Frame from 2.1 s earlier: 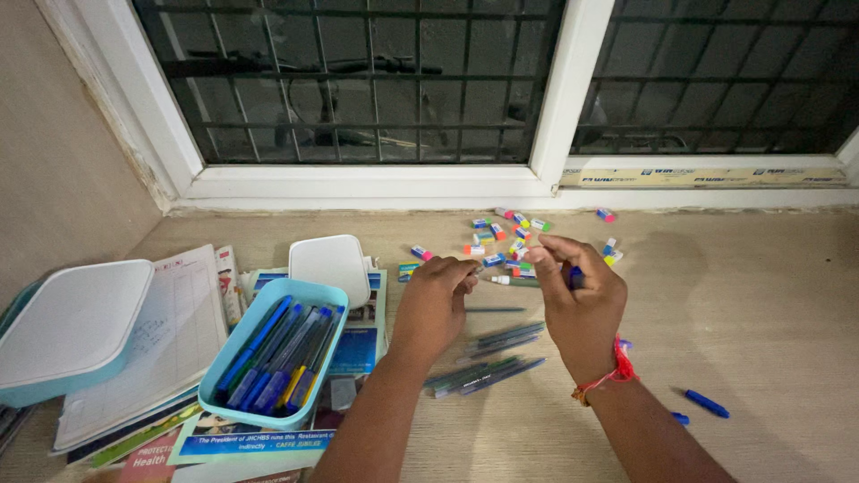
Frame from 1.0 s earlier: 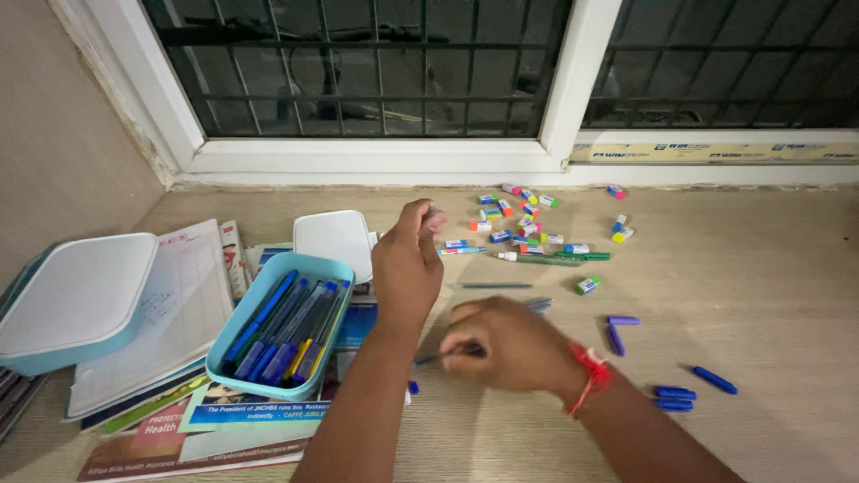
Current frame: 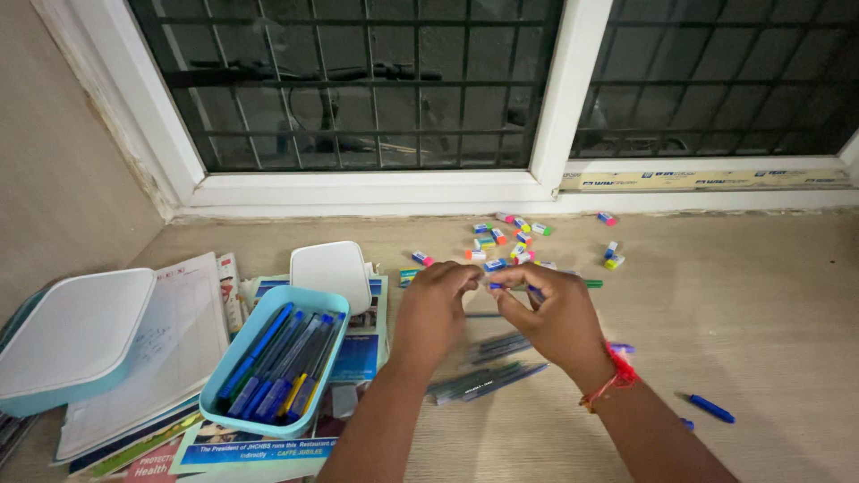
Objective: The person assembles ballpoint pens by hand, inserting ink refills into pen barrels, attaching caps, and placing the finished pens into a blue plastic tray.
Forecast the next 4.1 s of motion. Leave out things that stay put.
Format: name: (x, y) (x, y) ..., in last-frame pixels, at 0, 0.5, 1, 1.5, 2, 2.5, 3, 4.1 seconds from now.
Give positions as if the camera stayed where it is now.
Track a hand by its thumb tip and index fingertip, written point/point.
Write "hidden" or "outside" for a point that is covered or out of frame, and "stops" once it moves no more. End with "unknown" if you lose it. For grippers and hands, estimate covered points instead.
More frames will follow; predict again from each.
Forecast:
clear ballpoint pen with blue grip: (479, 279) (479, 288) (480, 291) (482, 293) (482, 291) (482, 293) (473, 279) (441, 270)
left hand: (460, 291)/(478, 274) (464, 298)/(485, 283) (469, 295)/(483, 286) (473, 297)/(482, 292) (472, 298)/(481, 291) (473, 298)/(479, 290) (476, 290)/(463, 267) (451, 271)/(454, 279)
right hand: (500, 296)/(494, 279) (497, 297)/(493, 277) (492, 296)/(493, 286) (502, 280)/(498, 287) (495, 289)/(500, 298) (492, 297)/(494, 295) (498, 290)/(502, 290) (494, 290)/(485, 308)

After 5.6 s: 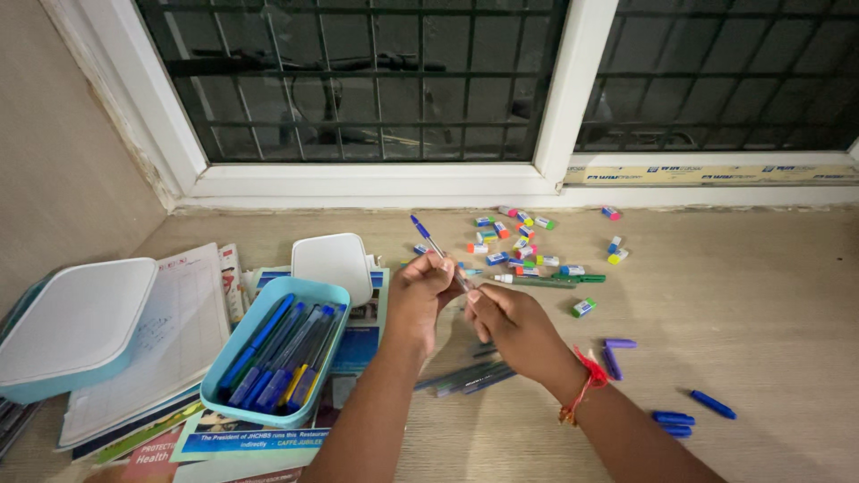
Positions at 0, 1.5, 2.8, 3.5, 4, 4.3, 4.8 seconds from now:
clear ballpoint pen with blue grip: (442, 254) (479, 278) stops
left hand: (450, 265)/(449, 273) (464, 285)/(470, 281) (456, 285)/(456, 273) (456, 284)/(455, 274) (461, 285)/(458, 275) (465, 286)/(462, 274) (464, 285)/(470, 275)
right hand: (473, 295)/(474, 320) (547, 258)/(533, 250) (537, 259)/(533, 269) (539, 261)/(532, 269) (536, 263)/(529, 269) (522, 272)/(512, 269) (512, 279)/(506, 271)

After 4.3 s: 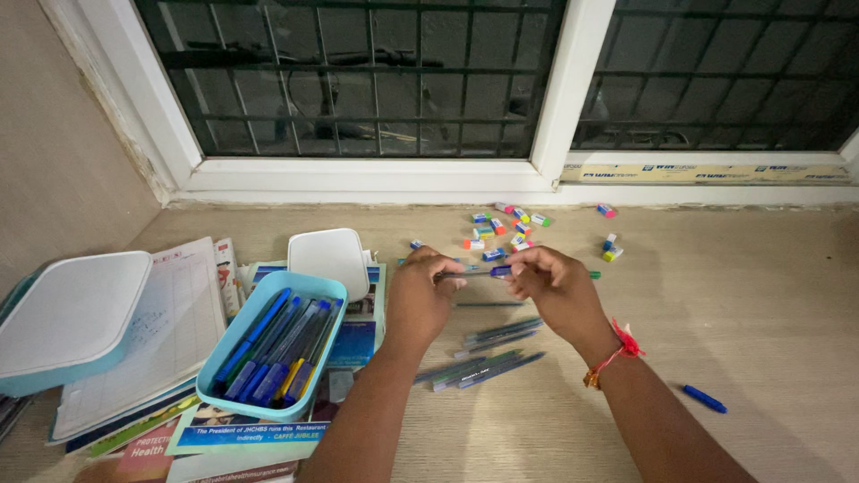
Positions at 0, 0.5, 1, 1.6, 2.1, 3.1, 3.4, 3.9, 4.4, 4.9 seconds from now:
clear ballpoint pen with blue grip: (471, 274) (475, 273) (475, 277) (468, 280) (434, 255) (254, 328) hidden hidden hidden hidden
translucent dark blue pen cap: (505, 271) (507, 269) (501, 277) (495, 280) (466, 245) (277, 310) hidden hidden hidden hidden
left hand: (461, 281)/(459, 270) (460, 280)/(466, 271) (457, 282)/(463, 271) (462, 285)/(456, 282) (419, 264)/(421, 254) (255, 344)/(234, 351) (250, 343)/(231, 337) (494, 261)/(491, 255) (439, 267)/(439, 262) (430, 275)/(441, 264)
right hand: (518, 268)/(508, 265) (507, 276)/(502, 267) (504, 276)/(500, 286) (497, 282)/(492, 289) (494, 290)/(495, 259) (615, 347)/(613, 331) (628, 351)/(626, 338) (545, 402)/(557, 400) (554, 394)/(558, 400) (752, 404)/(763, 375)

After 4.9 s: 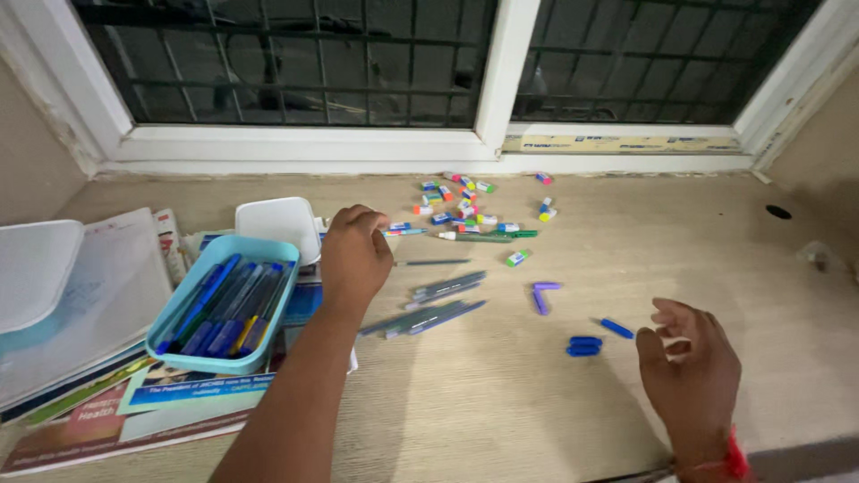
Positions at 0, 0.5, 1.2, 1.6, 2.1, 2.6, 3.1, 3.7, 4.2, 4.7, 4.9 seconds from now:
slim grey-blue ballpoint pen: (447, 317) (447, 317) (447, 317) (447, 317) (456, 324) (475, 347) (469, 364) (480, 345) (499, 320) (472, 289) (468, 277)
slim blue ballpoint pen: (447, 293) (447, 293) (447, 293) (447, 293) (454, 285) (441, 275) stops
slim grey-green ballpoint pen: (427, 315) (427, 315) (427, 315) (427, 315) (430, 324) (443, 343) stops
left hand: (373, 234)/(383, 224) (423, 269)/(422, 265) (434, 298)/(428, 288) (432, 298)/(426, 289) (431, 304)/(427, 290) (426, 295)/(427, 285) (427, 293)/(427, 275) (477, 291)/(473, 292) (475, 319)/(483, 322) (454, 287)/(457, 279) (446, 278)/(448, 268)
right hand: (648, 328)/(656, 303) (625, 346)/(625, 321) (594, 350)/(594, 330) (594, 349)/(593, 334) (593, 350)/(592, 332) (545, 377)/(547, 342) (485, 369)/(484, 361) (500, 352)/(499, 344) (549, 331)/(550, 317) (618, 329)/(617, 318) (615, 323)/(615, 319)

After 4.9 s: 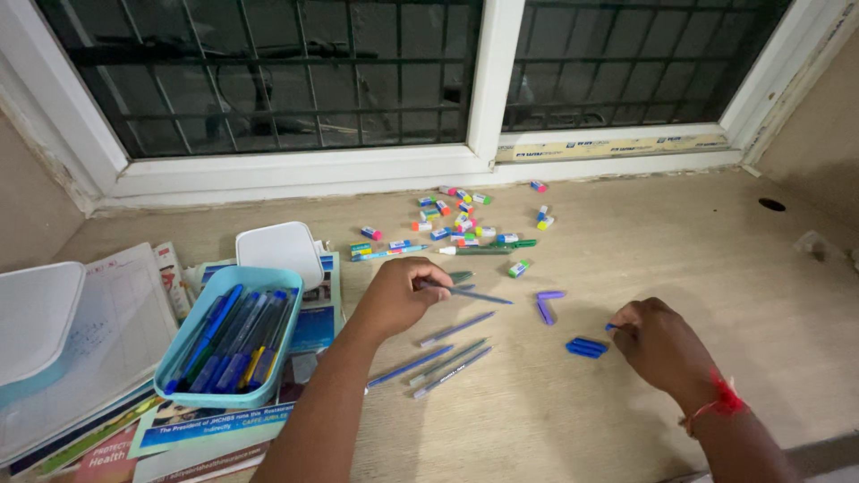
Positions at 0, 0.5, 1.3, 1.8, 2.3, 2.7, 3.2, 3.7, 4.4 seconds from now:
slim grey-blue ballpoint pen: (468, 294) (452, 283) (420, 253) (429, 255) (434, 267) (440, 262) (433, 264) (426, 270) (405, 239)
long blue pen cap: (619, 329) (511, 227) (474, 249) (467, 252) (468, 260) (468, 256) (462, 257) (451, 263) (412, 288)
left hand: (447, 297)/(448, 287) (427, 279)/(430, 277) (388, 256)/(394, 250) (396, 257)/(398, 254) (419, 264)/(421, 266) (409, 246)/(389, 212) (404, 240)/(387, 209) (406, 240)/(418, 254) (322, 237)/(339, 237)
right hand: (618, 331)/(618, 326) (510, 238)/(505, 226) (465, 256)/(460, 247) (459, 261)/(453, 250) (448, 268)/(441, 262) (446, 265)/(441, 228) (441, 270)/(452, 213) (430, 276)/(441, 218) (404, 257)/(414, 238)

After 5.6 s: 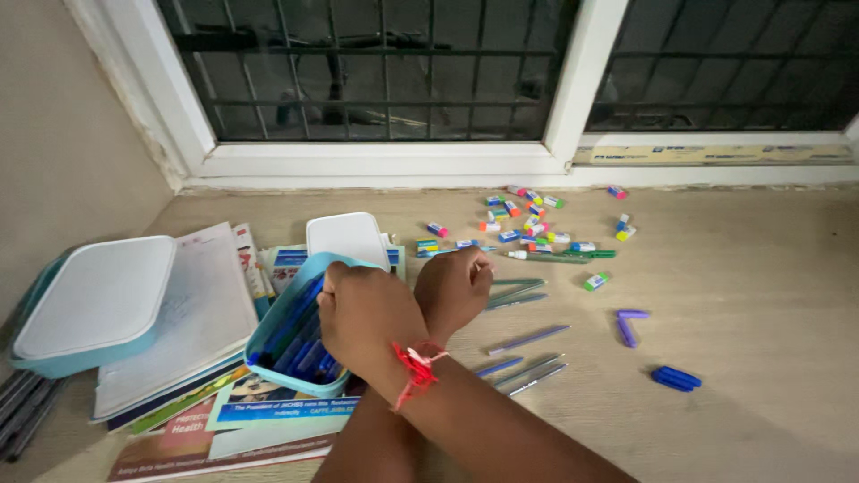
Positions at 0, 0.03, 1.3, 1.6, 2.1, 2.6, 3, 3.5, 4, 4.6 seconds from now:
slim blue ballpoint pen: (514, 302) (514, 302) (514, 302) (514, 302) (521, 313) (528, 292) (529, 290) (528, 280) (516, 278) (511, 273)
short blue pen cap: (679, 376) (679, 376) (679, 376) (679, 376) (679, 376) (679, 376) (679, 376) (628, 354) (572, 315) (571, 265)
short blue pen cap: (672, 382) (672, 382) (672, 382) (672, 382) (672, 382) (672, 382) (672, 382) (644, 374) (591, 329) (585, 322)
left hand: (490, 268)/(485, 271) (491, 271)/(486, 274) (509, 314)/(508, 306) (509, 316)/(508, 308) (511, 320)/(507, 314) (519, 306)/(514, 297) (521, 293)/(527, 276) (519, 284)/(523, 272) (498, 279)/(509, 271) (492, 276)/(501, 267)
right hand: (325, 298)/(335, 299) (338, 297)/(346, 296) (658, 316)/(664, 314) (657, 319)/(665, 315) (648, 321)/(657, 318) (653, 319)/(661, 317) (660, 331)/(667, 331) (626, 368)/(625, 345) (576, 323)/(583, 317) (584, 270)/(571, 257)

